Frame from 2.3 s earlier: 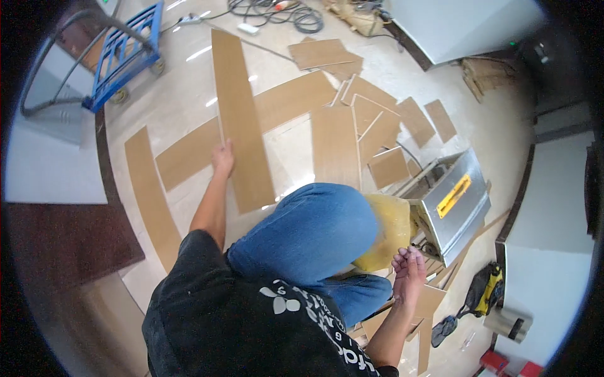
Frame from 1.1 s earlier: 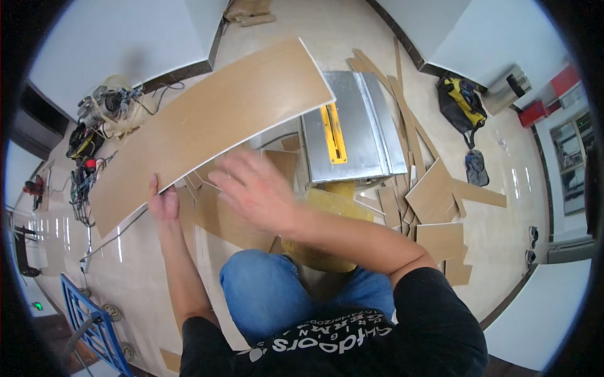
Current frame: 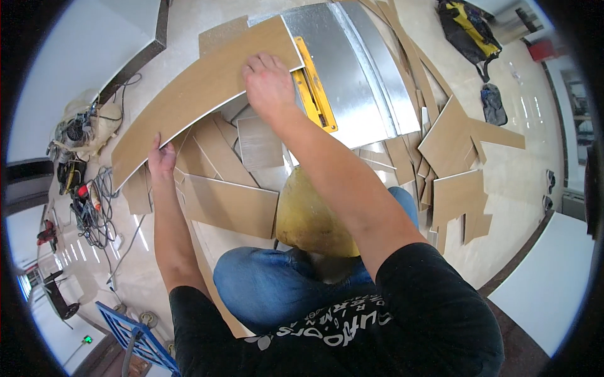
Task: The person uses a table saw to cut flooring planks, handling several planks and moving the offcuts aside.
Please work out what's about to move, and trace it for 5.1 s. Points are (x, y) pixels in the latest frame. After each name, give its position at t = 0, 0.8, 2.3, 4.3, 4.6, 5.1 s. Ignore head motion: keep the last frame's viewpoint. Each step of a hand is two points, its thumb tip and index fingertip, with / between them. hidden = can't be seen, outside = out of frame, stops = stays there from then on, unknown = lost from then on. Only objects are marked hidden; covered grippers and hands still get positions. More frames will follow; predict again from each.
long wood-grain flooring plank: (196, 92) (200, 91) (200, 98) (211, 119) (211, 124) (214, 127)
left hand: (157, 135)/(159, 132) (158, 136)/(159, 132) (156, 145)/(158, 141) (163, 167)/(165, 160) (166, 171)/(167, 164) (167, 174)/(168, 168)
right hand: (251, 78)/(250, 72) (253, 80)/(251, 72) (256, 90)/(251, 80) (261, 121)/(260, 106) (263, 128)/(261, 111) (266, 134)/(263, 115)

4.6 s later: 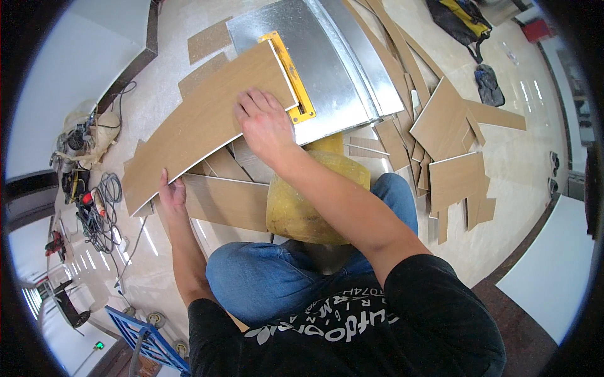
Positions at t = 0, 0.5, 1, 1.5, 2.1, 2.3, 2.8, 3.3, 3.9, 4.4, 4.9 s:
long wood-grain flooring plank: (201, 122) (203, 125) (203, 126) (201, 118) (203, 116) (202, 118) (203, 121) (206, 125) (208, 130) (211, 134) (211, 137)
left hand: (163, 170)/(164, 164) (165, 173)/(165, 167) (164, 173)/(165, 167) (163, 168)/(164, 162) (164, 166)/(164, 161) (164, 168)/(164, 162) (163, 170)/(164, 163) (165, 175)/(167, 168) (167, 178)/(167, 172) (169, 182)/(170, 174) (170, 185)/(171, 177)
right hand: (245, 120)/(243, 105) (249, 126)/(245, 108) (248, 125)/(244, 109) (245, 115)/(243, 101) (247, 113)/(243, 100) (246, 114)/(243, 100) (246, 117)/(243, 102) (251, 123)/(246, 110) (253, 130)/(247, 115) (254, 135)/(248, 119) unknown

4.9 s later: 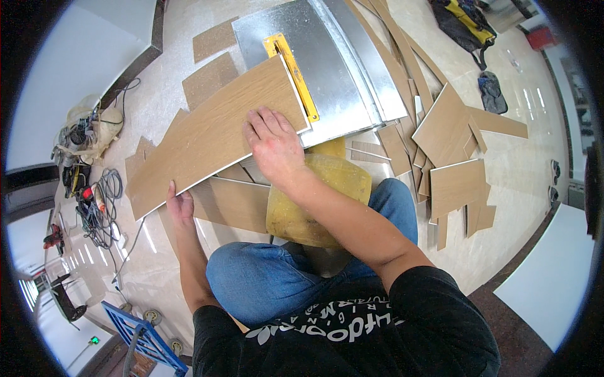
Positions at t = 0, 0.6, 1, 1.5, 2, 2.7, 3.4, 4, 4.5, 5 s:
long wood-grain flooring plank: (213, 137) (212, 160) (203, 206) (203, 189) (199, 234) (176, 174) (195, 98) (194, 92) stops
left hand: (171, 183)/(172, 176) (165, 213)/(164, 201) (156, 244)/(153, 226) (158, 260)/(153, 243) (154, 263)/(149, 244) (152, 214)/(151, 207) (162, 147)/(164, 143) (154, 143)/(156, 137) stops

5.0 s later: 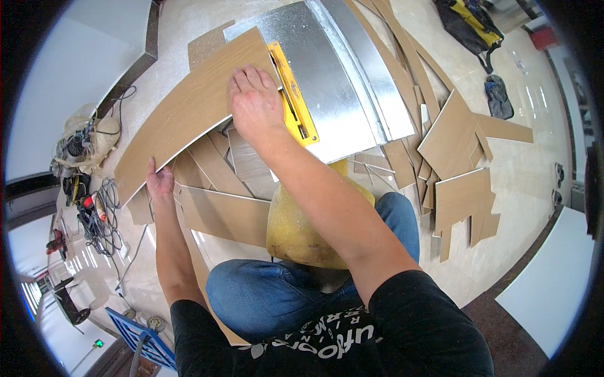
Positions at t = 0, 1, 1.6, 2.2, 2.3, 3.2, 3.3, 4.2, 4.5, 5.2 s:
long wood-grain flooring plank: (188, 106) (189, 110) (189, 115) (190, 118) (191, 119) (193, 124) (192, 122) (194, 119) (156, 174) (212, 365)
left hand: (151, 159)/(152, 153) (152, 163)/(153, 157) (153, 169)/(155, 162) (155, 172)/(157, 165) (155, 173)/(157, 166) (157, 176)/(158, 168) (156, 175)/(158, 168) (156, 174)/(157, 166) (140, 211)/(141, 200) (199, 367)/(200, 363)
right hand: (240, 96)/(238, 78) (241, 102)/(240, 83) (244, 108)/(241, 89) unknown

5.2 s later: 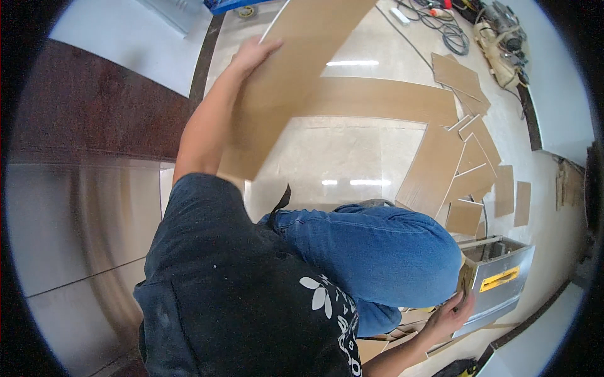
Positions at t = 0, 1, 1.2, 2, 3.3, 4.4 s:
long wood-grain flooring plank: (286, 71) (261, 83) (261, 83) (261, 83) hidden hidden
long wood-grain flooring plank: (344, 97) (345, 99) (365, 100) (372, 115) (484, 54) (509, 166)
left hand: (279, 44)/(277, 45) (346, 90)/(342, 72) (372, 97)/(367, 77) (370, 100)/(359, 98) (475, 19)/(470, 23) (499, 118)/(498, 116)
right hand: (461, 293)/(471, 290) (450, 284)/(459, 279) (444, 305)/(449, 305) (410, 314)/(417, 314) (477, 279)/(486, 279) (515, 243)/(519, 243)

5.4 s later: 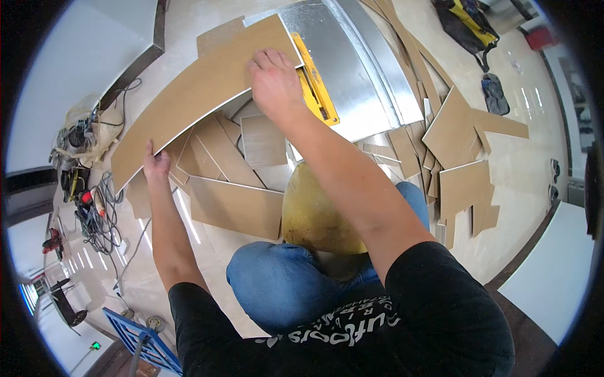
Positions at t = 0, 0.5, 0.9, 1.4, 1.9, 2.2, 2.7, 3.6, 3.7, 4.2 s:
long wood-grain flooring plank: (193, 94) (195, 94) (193, 94) (196, 99) (198, 106) (199, 110) (201, 117) (208, 130) stops
left hand: (149, 141)/(151, 139) (148, 141)/(149, 139) (147, 143)/(147, 140) (149, 147)/(150, 145) (152, 154)/(153, 150) (152, 157)/(153, 153) (155, 164)/(157, 160) (161, 175)/(163, 168) stops
right hand: (261, 74)/(256, 64) (262, 75)/(256, 64) (262, 77)/(255, 63) (264, 83)/(258, 69) (266, 91)/(260, 77) (268, 96)/(262, 82) (271, 107)/(265, 92) (274, 123)/(272, 106) (275, 124)/(272, 107) (277, 130)/(274, 111)

